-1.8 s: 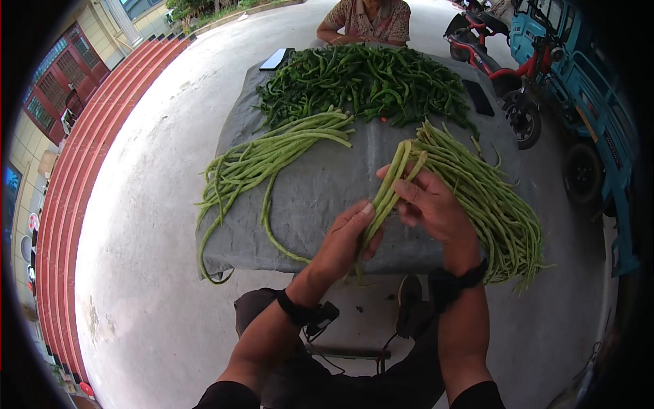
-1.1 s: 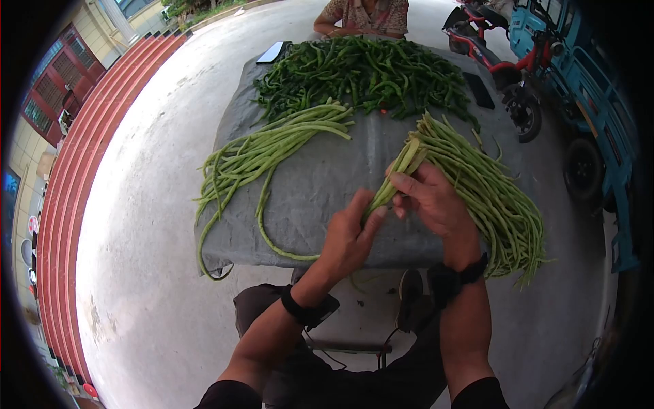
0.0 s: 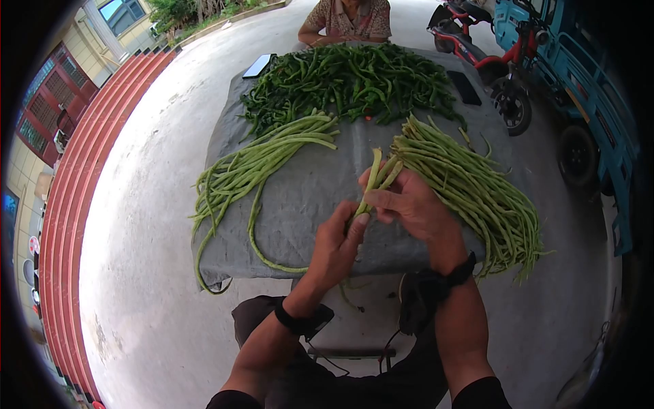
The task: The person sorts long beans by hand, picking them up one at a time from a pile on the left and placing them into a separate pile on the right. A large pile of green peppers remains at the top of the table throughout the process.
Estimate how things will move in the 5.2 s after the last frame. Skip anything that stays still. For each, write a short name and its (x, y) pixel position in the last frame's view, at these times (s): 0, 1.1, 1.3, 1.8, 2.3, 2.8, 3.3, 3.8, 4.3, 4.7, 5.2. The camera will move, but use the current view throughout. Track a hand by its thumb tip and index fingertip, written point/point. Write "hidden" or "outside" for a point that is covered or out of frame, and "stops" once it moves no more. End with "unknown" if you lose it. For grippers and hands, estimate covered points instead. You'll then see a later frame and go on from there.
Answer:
bunch of long beans: (372, 192) (373, 188) (370, 190) (369, 194) (366, 194) (345, 184) (354, 186) (376, 194) (408, 205) (421, 209) (402, 182)
left hand: (364, 217)/(363, 218) (359, 211)/(359, 210) (359, 212)/(358, 209) (366, 214)/(366, 209) (363, 220)/(360, 211) (344, 202)/(352, 203) (352, 209)/(353, 209) (370, 225)/(364, 226) (381, 256)/(373, 235) (379, 264)/(378, 252) (338, 221)/(336, 198)
right hand: (369, 191)/(365, 183) (367, 194)/(362, 189) (370, 188)/(366, 182) (368, 194)/(365, 185) (363, 198)/(358, 184) (359, 185)/(351, 178) (353, 193)/(345, 187) (395, 158)/(385, 155) (478, 139)/(466, 130) (507, 142)/(496, 130) (514, 145)/(504, 133)

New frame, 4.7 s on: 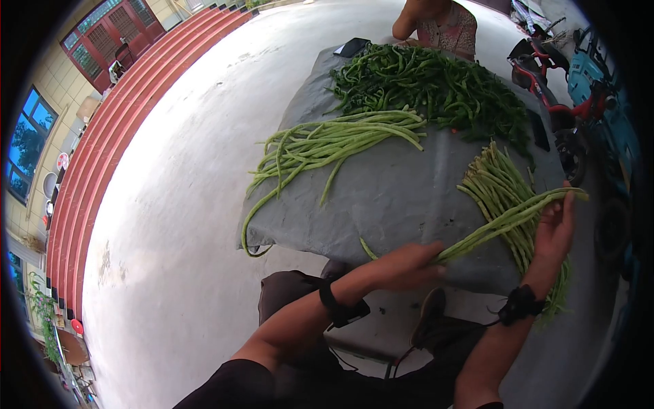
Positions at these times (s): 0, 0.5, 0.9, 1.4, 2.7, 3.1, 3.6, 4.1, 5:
bunch of long beans: (488, 231) (481, 202) (491, 210) (511, 223) (434, 234) (422, 195) (499, 209) (554, 219) (547, 219)
left hand: (442, 272)/(440, 260) (419, 220)/(425, 198) (415, 227)/(422, 202) (474, 222)/(481, 194) (479, 232)/(470, 203) (300, 140)/(328, 123) (413, 153)/(422, 153) (515, 157)/(510, 165) (510, 157)/(490, 137)
right hand: (571, 195)/(564, 181) (575, 200)/(569, 186) (566, 194)/(560, 184) (554, 205)/(551, 194) (428, 257)/(436, 214) (472, 247)/(469, 217) (543, 250)/(543, 231) (579, 262)/(582, 252) (564, 262)/(572, 250)

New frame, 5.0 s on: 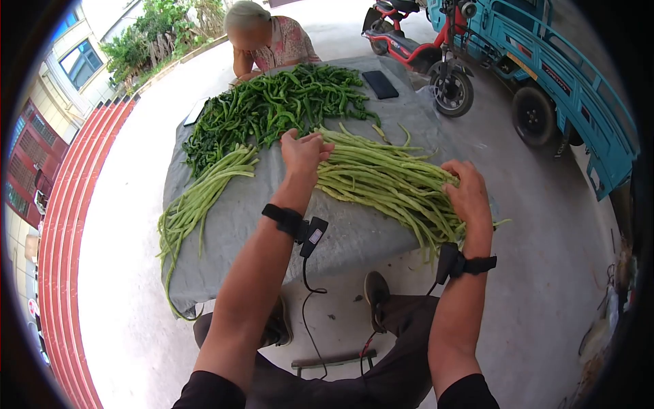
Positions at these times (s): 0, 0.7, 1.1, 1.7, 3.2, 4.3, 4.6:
bunch of long beans: (393, 162) (370, 165) hidden hidden hidden hidden hidden
bunch of long beans: hidden hidden (195, 194) (198, 200) (187, 172) (259, 208) (261, 213)
left hand: (319, 136)/(299, 130) (263, 210)/(261, 204) (211, 213)/(199, 194) (211, 214)/(205, 207) (185, 181)/(182, 178) (260, 228)/(256, 213) (267, 233)/(264, 218)
right hand: (446, 186)/(448, 169) (429, 155)/(432, 142) (360, 152)/(359, 146) (324, 163)/(324, 159) (333, 158)/(333, 154) (267, 192)/(263, 191) (266, 191)/(260, 196)

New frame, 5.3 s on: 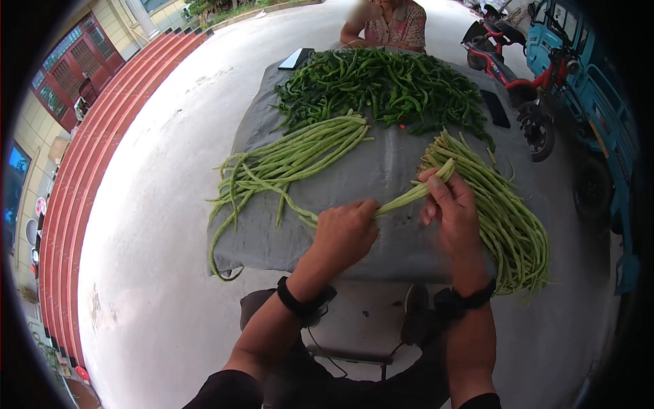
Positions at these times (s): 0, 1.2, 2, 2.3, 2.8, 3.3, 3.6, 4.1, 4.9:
bunch of long beans: (393, 204) (439, 222) (430, 228) (433, 228) (438, 230) (436, 232) (437, 234) (446, 231) (439, 229)
single long bean: hidden hidden hidden hidden (336, 181) (340, 180) (340, 181) (350, 166) (409, 207)
single long bean: hidden hidden hidden hidden (341, 183) (347, 182) (348, 186) (328, 191) (328, 191)
left hand: (371, 224)/(373, 210) (352, 239)/(358, 225) (353, 215)/(347, 203) (323, 183)/(320, 163) (328, 194)/(319, 184) (333, 188)/(328, 180) (334, 186)/(331, 179) (348, 175)/(346, 168) (407, 216)/(408, 202)
right hand: (435, 177)/(424, 178) (508, 173)/(496, 176) (509, 173)/(499, 177) (510, 175)/(499, 179) (506, 173)/(495, 179) (509, 171)/(497, 177) (506, 172)/(495, 177) (502, 171)/(489, 179) (469, 172)/(452, 167)

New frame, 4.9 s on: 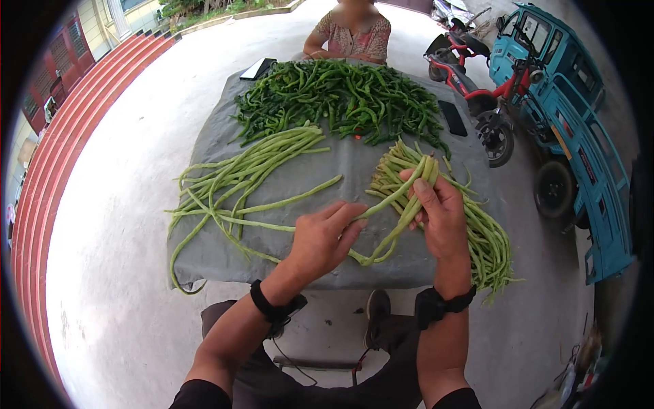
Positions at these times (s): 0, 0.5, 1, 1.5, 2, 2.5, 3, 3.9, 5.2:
bunch of long beans: (393, 235) (389, 233) (402, 233) (405, 239) (409, 243) (413, 245) (415, 244) (413, 227) (424, 210)
single long bean: (363, 215) (348, 215) hidden hidden hidden hidden hidden hidden hidden
left hand: (361, 224)/(362, 211) (339, 225)/(338, 216) (320, 243)/(307, 243) (313, 235)/(312, 232) (255, 190)/(249, 184) (260, 186)/(252, 173) (284, 165)/(292, 170) (377, 238)/(379, 233) (431, 237)/(419, 175)
right hand: (421, 179)/(405, 176) (460, 171)/(446, 170) (484, 179)/(472, 178) (483, 179)/(471, 178) (475, 180)/(462, 180) (464, 182)/(453, 187) (456, 182)/(442, 182) (454, 174)/(432, 164) (443, 184)/(426, 179)

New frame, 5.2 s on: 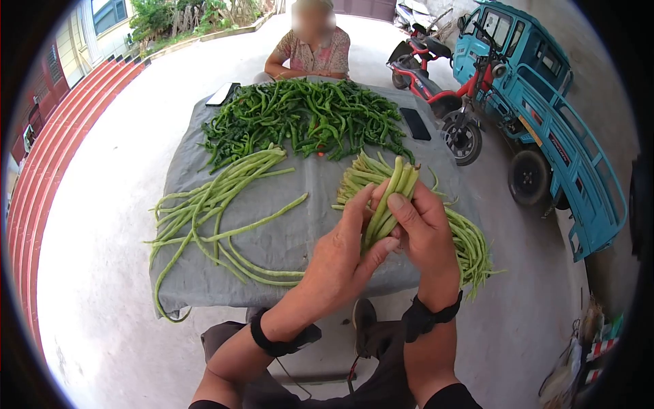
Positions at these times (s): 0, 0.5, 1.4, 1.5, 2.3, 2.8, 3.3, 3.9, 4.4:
bunch of long beans: (380, 220) (378, 204) (283, 228) (268, 234) (299, 222) (379, 228) (402, 237) (412, 239) (413, 240)
left hand: (391, 244)/(372, 187) (376, 232)/(364, 185) (241, 174)/(278, 179) (199, 173)/(233, 170) (193, 171)/(212, 177) (299, 189)/(319, 196) (356, 210)/(359, 217) (364, 212)/(359, 216) (366, 207)/(362, 210)
right hand: (396, 193)/(379, 191) (382, 197)/(368, 191) (288, 281)/(280, 252) (287, 283)/(281, 265) (353, 251)/(344, 223) (447, 255)/(437, 233) (451, 253)/(448, 250) (455, 265)/(459, 251) (461, 259)/(466, 245)

